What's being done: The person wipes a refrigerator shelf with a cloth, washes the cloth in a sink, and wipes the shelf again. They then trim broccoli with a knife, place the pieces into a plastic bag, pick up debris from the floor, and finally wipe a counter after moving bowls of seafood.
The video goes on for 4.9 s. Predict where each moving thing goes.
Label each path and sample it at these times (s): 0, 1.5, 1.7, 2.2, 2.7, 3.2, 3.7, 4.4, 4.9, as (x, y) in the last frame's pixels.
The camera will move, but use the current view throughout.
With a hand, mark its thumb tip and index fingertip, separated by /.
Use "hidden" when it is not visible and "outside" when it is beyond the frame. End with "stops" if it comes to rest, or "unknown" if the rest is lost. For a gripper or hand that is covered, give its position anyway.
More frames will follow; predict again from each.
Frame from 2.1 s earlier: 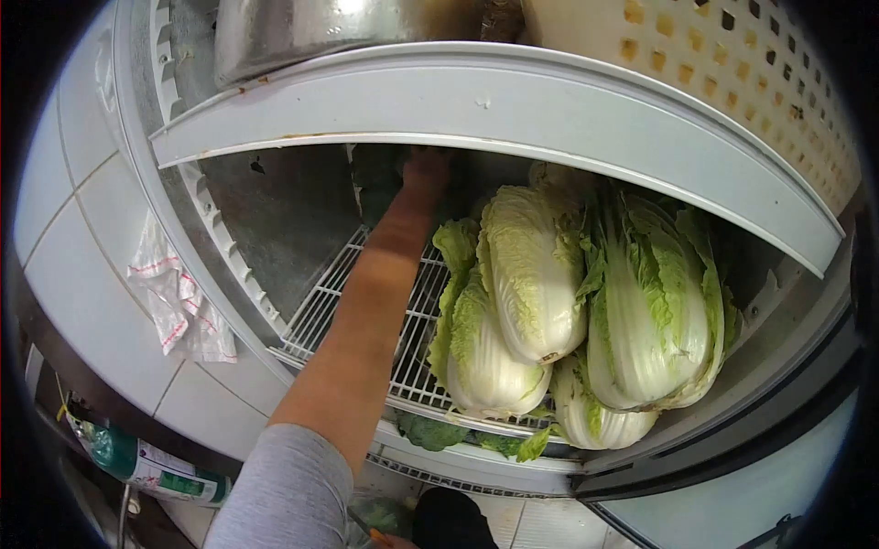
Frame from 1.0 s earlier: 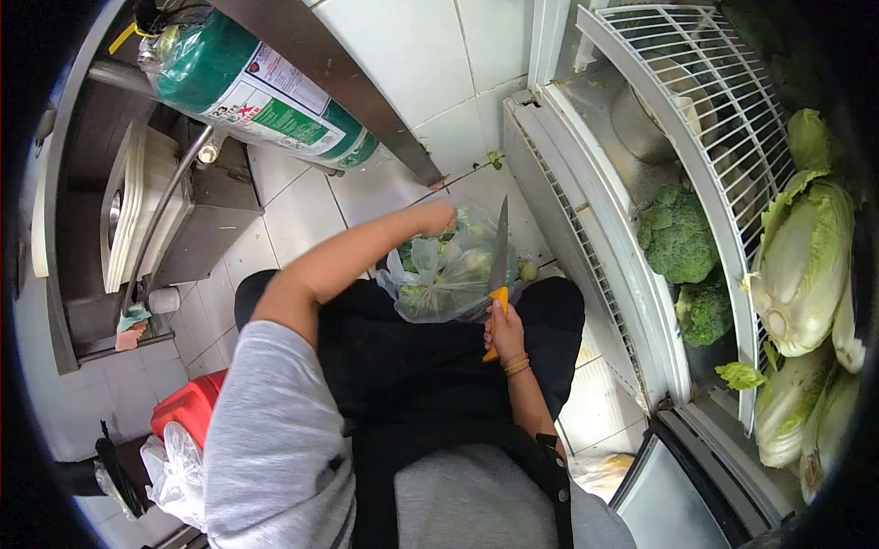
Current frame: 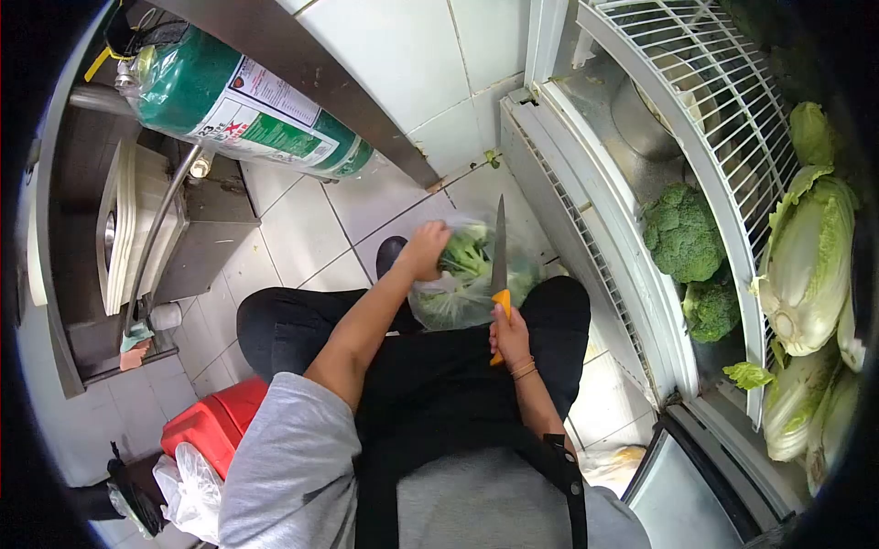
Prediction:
knife with orange handle: (500, 277) (482, 259) (542, 220) (499, 262) (485, 267) (491, 279) (483, 269) (496, 280) (508, 291)
clear plastic bag: (460, 281) (484, 266) (484, 266) (484, 266) (484, 266) (484, 266) (484, 266) (484, 266) (474, 268)
broccoli head: (464, 251) (429, 222) (437, 226) (441, 225) (440, 225) (678, 120) hidden hidden hidden
left hand: (433, 267)/(441, 235) (433, 231)/(396, 205) (438, 235)/(402, 211) (446, 244)/(426, 200) (438, 237)/(415, 201) (692, 202)/(731, 53) unknown
right hand: (498, 306)/(493, 316) (488, 311)/(496, 303) (514, 301)/(524, 283) (512, 296)/(506, 306) (486, 295)/(496, 296) (489, 309)/(487, 310) (488, 290)/(480, 295) (491, 306)/(492, 301) (507, 317)/(498, 327)

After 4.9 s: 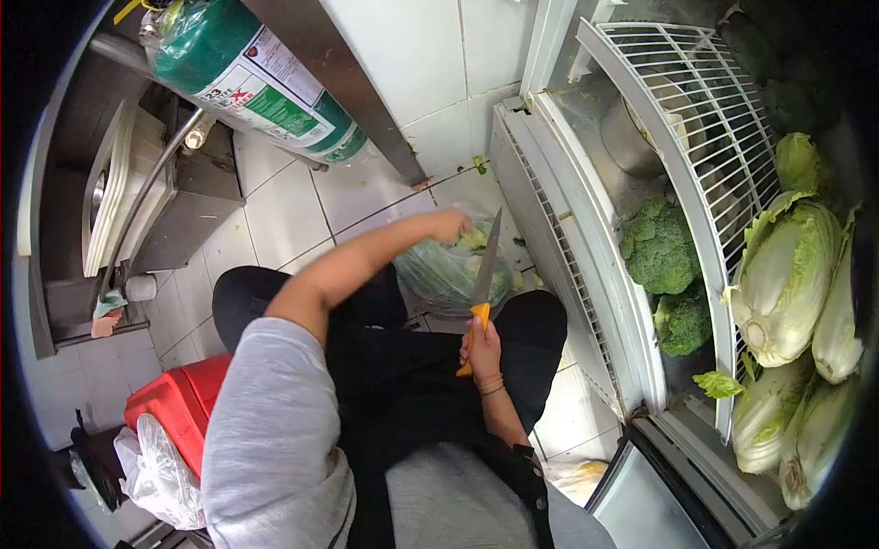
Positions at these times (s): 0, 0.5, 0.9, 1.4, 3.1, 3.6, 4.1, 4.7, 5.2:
knife with orange handle: (482, 291) (491, 293) (492, 289) (491, 288) (479, 297) hidden hidden (481, 252) (501, 200)
clear plastic bag: (450, 268) (456, 264) (462, 259) (466, 252) (460, 263) stops
broccoli head: hidden hidden hidden hidden (434, 205) hidden hidden (404, 200) (405, 214)
left hand: (455, 234)/(466, 233) (466, 265)/(467, 264) (475, 249)/(467, 249) (493, 252)/(489, 240) (441, 239)/(438, 196) unknown

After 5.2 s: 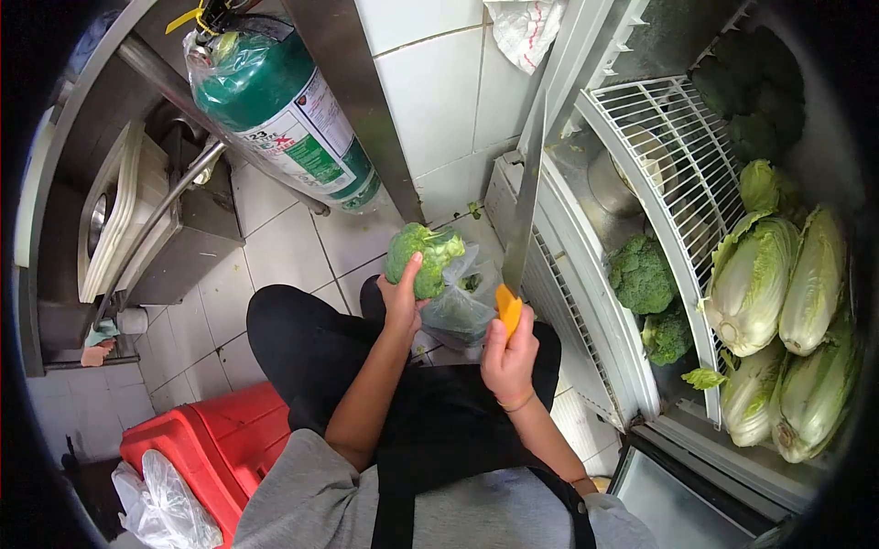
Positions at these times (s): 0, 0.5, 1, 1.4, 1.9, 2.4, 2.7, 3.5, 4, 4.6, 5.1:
knife with orange handle: (518, 247) (471, 287) (516, 235) (478, 316) (489, 317) (493, 319) (494, 326) (484, 330) (473, 334) (474, 337) (475, 329)
broccoli head: (420, 259) (431, 262) (439, 260) (434, 263) (713, 111) (698, 92) stops
broccoli head: hidden hidden hidden hidden hidden hidden hidden hidden hidden (428, 320) (436, 271)
left hand: (414, 256)/(408, 259) (441, 272)/(413, 254) (442, 266)/(417, 254) (450, 277)/(423, 243) (716, 152)/(756, 107) (615, 219)/(610, 228) (457, 277)/(460, 277) (422, 309)/(417, 318) (441, 309)/(445, 301) (424, 336)/(425, 321) (446, 283)/(418, 274)
right hand: (484, 320)/(496, 304) (474, 325)/(484, 319) (501, 306)/(512, 289) (477, 337)/(474, 339) (484, 337)/(479, 345) (486, 341)/(483, 352) (488, 350)/(487, 360) (480, 352)/(480, 363) (467, 352)/(470, 363) stops

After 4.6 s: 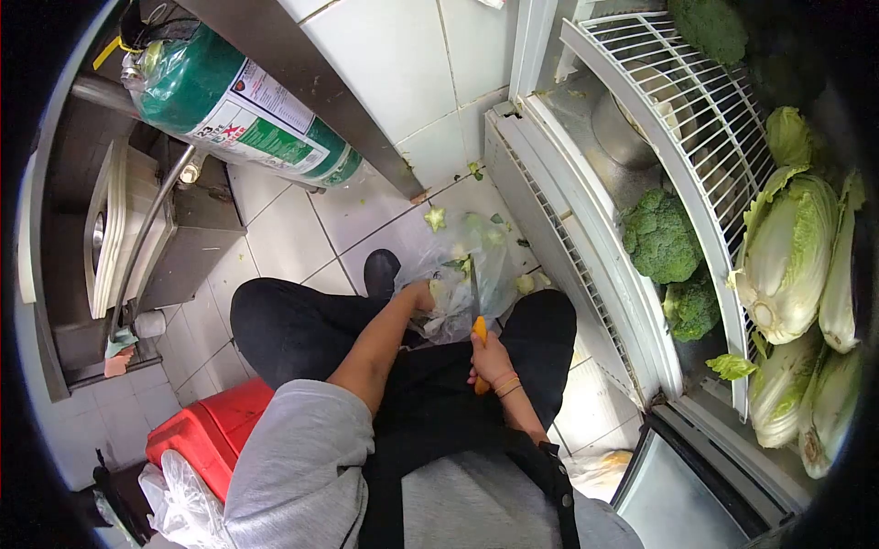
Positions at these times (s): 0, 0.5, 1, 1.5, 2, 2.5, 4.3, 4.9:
knife with orange handle: (477, 310) (478, 302) (484, 274) (503, 277) (483, 288) (488, 263) (505, 305) (505, 301)
clear plastic bag: (460, 272) (452, 268) (452, 268) (452, 268) (452, 268) (452, 268) (467, 270) (477, 267)
broccoli head: (437, 291) (438, 240) (446, 233) (459, 234) (456, 236) (442, 233) (757, 100) (757, 100)
left hand: (432, 308)/(433, 292) (446, 252)/(417, 244) (453, 240)/(423, 225) (457, 249)/(432, 222) (433, 229)/(447, 222) (445, 241)/(414, 216) (451, 242)/(449, 240) (481, 285)/(475, 281)
right hand: (472, 334)/(477, 344) (475, 331)/(480, 337) (481, 297)/(487, 307) (500, 297)/(506, 304) (482, 315)/(482, 321) (492, 310)/(500, 300) (505, 336)/(508, 348) (506, 335)/(506, 347)

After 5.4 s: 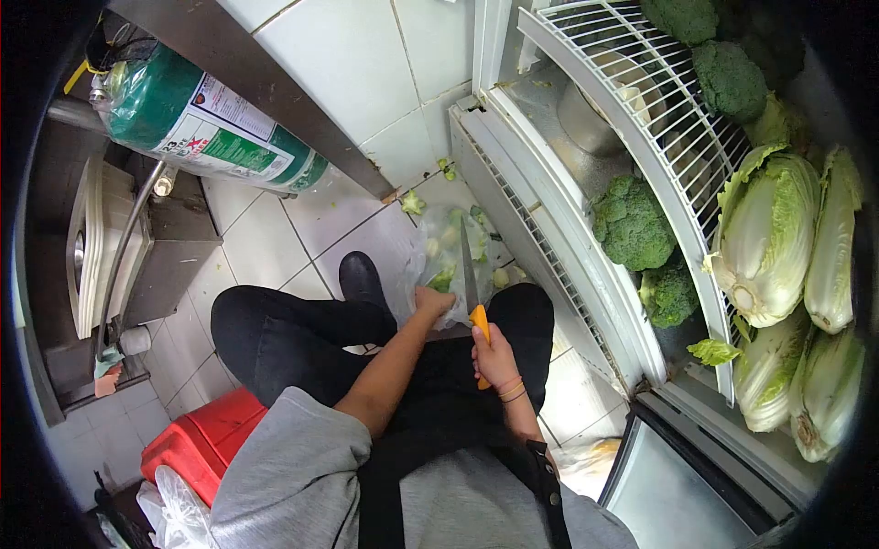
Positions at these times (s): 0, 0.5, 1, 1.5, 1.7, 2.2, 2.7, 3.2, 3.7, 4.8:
knife with orange handle: (472, 295) (469, 296) (482, 295) (468, 289) (460, 296) (473, 280) (497, 235) (459, 252) (447, 263) (452, 286)
clear plastic bag: (446, 264) (446, 263) (434, 266) (427, 263) (435, 267) stops
broccoli head: (441, 280) (441, 280) (441, 280) (441, 280) (423, 263) (408, 239) (376, 245) (400, 251) (410, 255) hidden
left hand: (454, 294)/(422, 293) (458, 282)/(430, 295) (461, 305)/(458, 275) (424, 267)/(409, 254) (434, 283)/(403, 271) (440, 291)/(410, 252) (407, 257)/(380, 242) (407, 266)/(395, 240) (403, 268)/(382, 242) unknown
right hand: (474, 330)/(476, 340) (472, 329)/(473, 338) (480, 327)/(481, 338) (468, 323)/(471, 330) (462, 330)/(467, 337) (472, 331)/(474, 330) (468, 320)/(482, 295) (477, 312)/(475, 309) (458, 312)/(463, 303) (451, 313)/(451, 316)

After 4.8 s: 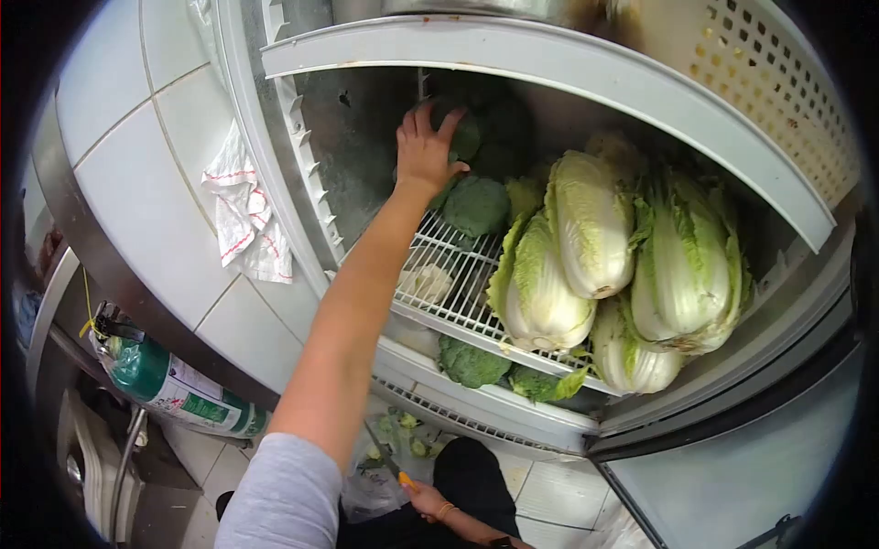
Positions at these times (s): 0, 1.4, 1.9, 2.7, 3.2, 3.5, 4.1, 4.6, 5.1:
knife with orange handle: (393, 467) (359, 457) (364, 454) (371, 455) (368, 457) (363, 462) (334, 464) (335, 450) (333, 448)
broccoli head: (457, 135) (469, 148) (469, 148) (469, 148) (469, 148) (469, 148) hidden hidden hidden
large broccoli head: (471, 361) (446, 367) (381, 203) (385, 210) stops
small broccoli head: (536, 382) (536, 382) (536, 382) (515, 379) (433, 223) (449, 233) stops
broccoli stem scrap: hidden (434, 448) (434, 448) (434, 448) (434, 448) (434, 448) (421, 442) (409, 437) (356, 435)
left hand: (462, 167)/(460, 114) (372, 466)/(373, 467) (376, 468)/(378, 467) (382, 467)/(385, 468) (380, 465)/(381, 467) (370, 460)/(378, 468) (338, 466)/(347, 477) (337, 455)/(347, 464) (335, 452)/(345, 463)
right hand: (402, 484)/(406, 488) (428, 394)/(447, 358) (360, 227)/(377, 186) (490, 393)/(530, 367) (399, 265)/(430, 219) (374, 393)/(389, 372) (414, 435)/(448, 428) (409, 444)/(419, 443) (391, 426)/(407, 428)

